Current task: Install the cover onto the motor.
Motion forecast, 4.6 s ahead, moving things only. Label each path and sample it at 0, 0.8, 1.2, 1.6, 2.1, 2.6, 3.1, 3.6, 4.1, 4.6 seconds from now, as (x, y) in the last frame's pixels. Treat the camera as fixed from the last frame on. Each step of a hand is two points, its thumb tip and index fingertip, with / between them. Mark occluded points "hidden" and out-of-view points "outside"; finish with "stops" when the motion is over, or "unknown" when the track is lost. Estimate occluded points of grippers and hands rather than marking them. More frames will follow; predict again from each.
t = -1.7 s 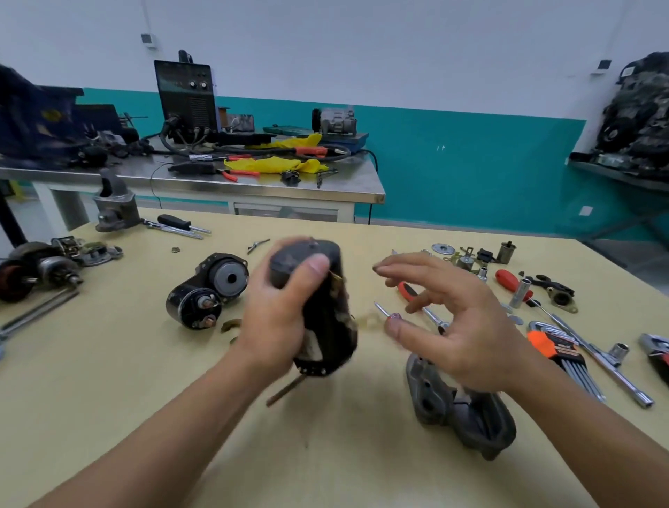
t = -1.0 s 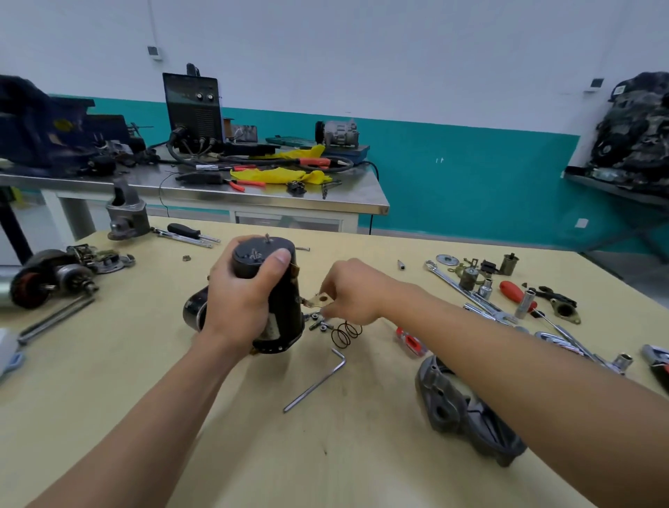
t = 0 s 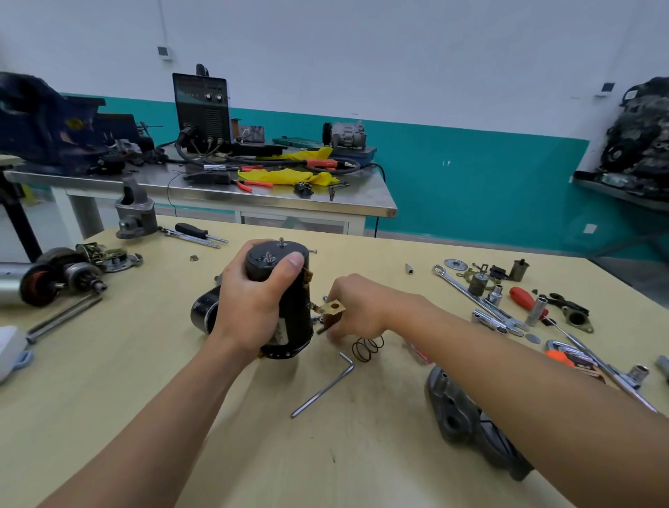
black cylindrical motor with end cover: (280, 300) (373, 357) (373, 364) (372, 365) (370, 364) (369, 364) (364, 362) (268, 301) (272, 305) (288, 317)
small metal nut: hidden (415, 281) (396, 319) (396, 318) (395, 316) (351, 289) (310, 264) (274, 242) (281, 248) (307, 262)
small metal nut: hidden hidden hidden hidden hidden hidden hidden (327, 298) (334, 281) (341, 261)
left hand: (295, 257)/(288, 248) (420, 349)/(398, 313) (417, 360)/(395, 326) (417, 361)/(393, 325) (415, 358)/(391, 325) (414, 356)/(393, 323) (411, 354)/(390, 321) (300, 254)/(282, 256) (307, 260)/(288, 259) (333, 281)/(309, 276)
right hand: (327, 334)/(334, 330) (412, 286)/(402, 278) (396, 315)/(387, 315) (388, 314)/(388, 316) (387, 282)/(403, 310) (369, 290)/(409, 329) (368, 287)/(415, 329) (327, 291)/(324, 290) (332, 303)/(321, 300) (339, 259)/(340, 260)

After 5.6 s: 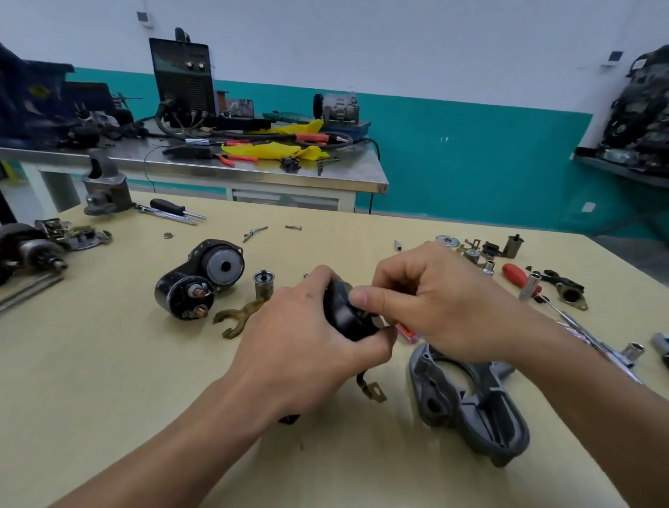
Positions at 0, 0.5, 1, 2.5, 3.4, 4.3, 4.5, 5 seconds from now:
black cylindrical motor with end cover: (326, 340) (326, 339) (325, 339) (332, 340) (344, 341) (340, 355) (335, 350) (350, 357)
red-handled ratchet wrench: (458, 327) (458, 327) (458, 327) (458, 327) (426, 296) (468, 279) (471, 270) (517, 240)
screwdriver bit socket: hidden hidden hidden hidden hidden (448, 311) (451, 306) (501, 259)
small metal nut: hidden hidden hidden (364, 294) (383, 302) hidden hidden hidden
small metal nut: (363, 309) hidden hidden (373, 314) hidden (396, 364) (394, 352) (394, 355)
left hand: (393, 336)/(349, 309) (388, 335)/(347, 310) (385, 332)/(348, 305) (405, 342)/(353, 307) (413, 329)/(368, 307) (426, 395)/(373, 330) (412, 376)/(372, 328) (507, 251)/(505, 263)
right hand: (351, 294)/(370, 323) (346, 287)/(367, 317) (337, 284)/(373, 319) (407, 219)/(395, 298) (436, 309)/(433, 302) (464, 287)/(450, 249) (464, 279)/(453, 254) (512, 227)/(497, 221)

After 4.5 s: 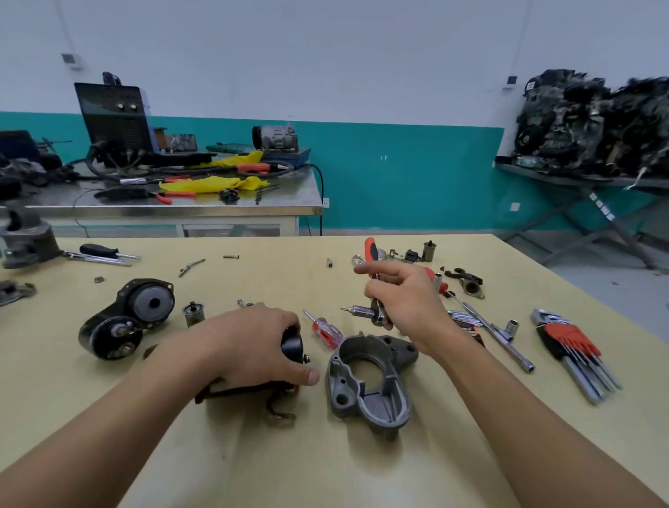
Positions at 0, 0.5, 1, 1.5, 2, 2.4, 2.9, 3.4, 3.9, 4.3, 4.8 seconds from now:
black cylindrical motor with end cover: (256, 364) (271, 369) (271, 369) (271, 369) (271, 369) (271, 369) (271, 369) (271, 369) (271, 369) (271, 369) (264, 368)
red-handled ratchet wrench: (374, 278) (397, 249) (404, 277) (446, 269) (433, 256) (430, 258) (417, 283) (403, 291) (390, 294) (341, 324) (366, 246)
screwdriver bit socket: (358, 311) (380, 267) (387, 226) (371, 271) (360, 303) stops
short chrome socket: hidden (404, 326) (404, 326) (404, 326) (404, 326) (396, 295) (384, 243) (369, 256) (355, 259) (327, 262) (326, 295)
left hand: (322, 376)/(294, 340) (379, 260)/(382, 270) (392, 214)/(401, 229) (357, 275)/(351, 277) (382, 290)/(384, 262) (412, 327)/(409, 322) (377, 251)/(392, 244) (362, 261)/(379, 253) (348, 257)/(366, 258) (328, 254)/(336, 265) (315, 407)/(316, 328)
right hand: (366, 286)/(352, 266) (385, 240)/(379, 236) (411, 225)/(384, 238) (445, 219)/(437, 234) (432, 228)/(426, 242) (430, 231)/(425, 242) (410, 237)/(392, 247) (393, 244)/(369, 252) (374, 253)/(372, 272) (349, 305)/(328, 251) (338, 283)/(337, 300)

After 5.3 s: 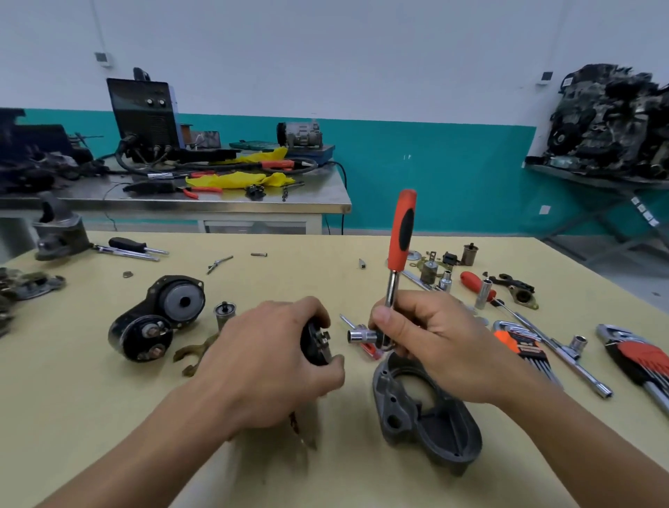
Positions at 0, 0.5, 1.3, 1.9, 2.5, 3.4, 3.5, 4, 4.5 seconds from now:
black cylindrical motor with end cover: (291, 358) (299, 370) (284, 376) (291, 372) (289, 373) (288, 377) (288, 373) stops
red-handled ratchet wrench: (396, 267) (363, 280) (355, 290) (343, 293) (343, 304) (353, 300) (384, 424) (337, 286) (338, 300)
short chrome socket: (359, 335) (352, 353) (350, 359) (343, 357) (343, 358) (341, 369) (338, 356) (334, 360) (332, 358)
left hand: (347, 360)/(331, 322) (364, 374)/(359, 341) (362, 359)/(359, 347) (362, 357)/(351, 350) (359, 357)/(351, 352) (362, 367)/(345, 366) (354, 356)/(336, 364) (355, 358)/(345, 358) (352, 353)/(340, 362)
right hand: (377, 308)/(372, 335) (352, 319)/(365, 350) (352, 334)/(346, 353) (345, 330)/(355, 367) (342, 333)/(352, 375) (347, 367)/(341, 350) (362, 380)/(339, 359) (335, 333)/(333, 352) (333, 330)/(340, 371)

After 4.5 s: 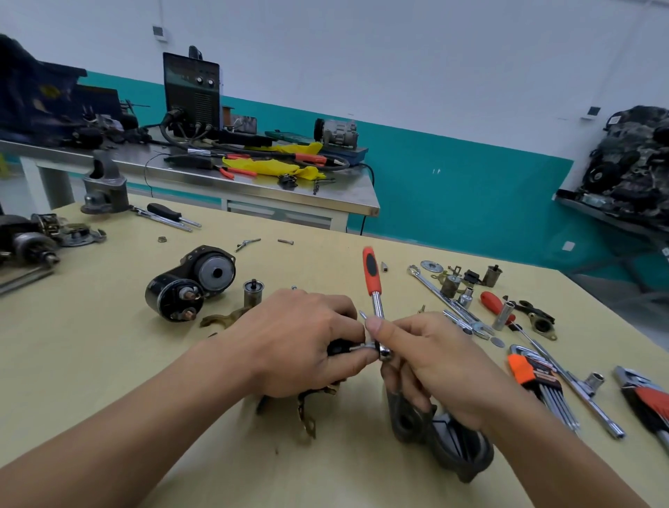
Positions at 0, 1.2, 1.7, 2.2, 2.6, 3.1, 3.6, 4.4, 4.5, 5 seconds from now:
black cylindrical motor with end cover: (308, 352) (283, 315) (280, 322) (285, 324) (288, 323) (292, 324) (297, 325) stops
red-handled ratchet wrench: (374, 293) (297, 234) (294, 267) (315, 264) (313, 262) (309, 249) (315, 264) (308, 249) (322, 265) (316, 266)
short chrome socket: (361, 347) hidden hidden hidden hidden (301, 276) (306, 280) stops
left hand: (381, 345)/(362, 354) (298, 276)/(298, 287) (297, 273)/(307, 286) (295, 269)/(315, 273) (302, 269)/(313, 268) (304, 273)/(310, 287) (308, 276)/(317, 291) (307, 275)/(312, 292) (313, 278)/(317, 286) (311, 278)/(316, 292)
right hand: (367, 320)/(365, 361) (284, 247)/(308, 291) (283, 248)/(273, 246) (310, 277)/(299, 270) (297, 276)/(313, 282) (318, 268)/(286, 248) (327, 271)/(304, 275) (323, 273)/(284, 254) (316, 281)/(296, 263) (334, 268)/(285, 261)

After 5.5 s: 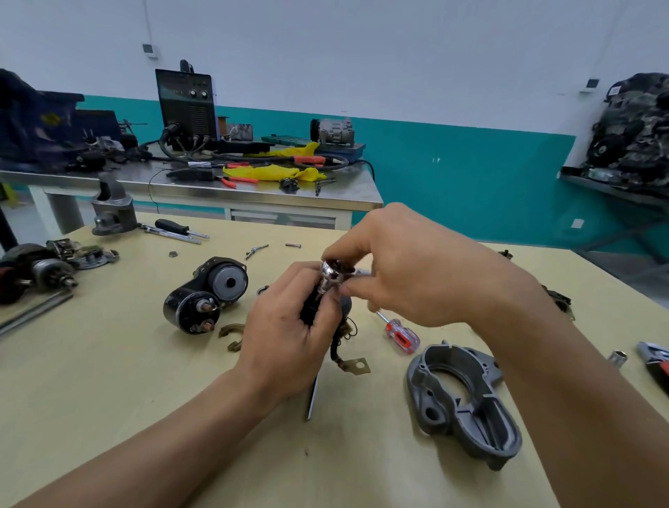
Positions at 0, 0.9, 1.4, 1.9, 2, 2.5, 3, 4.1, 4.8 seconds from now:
red-handled ratchet wrench: (353, 273) (315, 248) (336, 267) (334, 265) (388, 325) (331, 268) (352, 269) (400, 333) (404, 354)
short chrome socket: (325, 285) (321, 282) (321, 283) (321, 283) (321, 284) (319, 290) (335, 289) (367, 310) (356, 301)
small metal nut: hidden hidden hidden hidden hidden hidden (328, 279) (356, 301) hidden
gray cast metal housing: (462, 401) (462, 401) (462, 401) (462, 401) (462, 401) (462, 401) (462, 401) (479, 418) (508, 438)
left hand: (333, 283)/(338, 294) (331, 279)/(329, 300) (329, 277)/(337, 292) (333, 278)/(334, 277) (329, 279)/(335, 284) (342, 300)/(324, 267) (366, 313)/(331, 280) (382, 342)/(359, 294) (365, 307)/(357, 301)
right hand: (337, 278)/(324, 286) (342, 275)/(298, 258) (315, 279)/(330, 284) (319, 275)/(320, 273) (302, 273)/(334, 290) (338, 284)/(298, 265) (346, 285)/(320, 276) (366, 321)/(365, 311) (345, 257)/(341, 280)

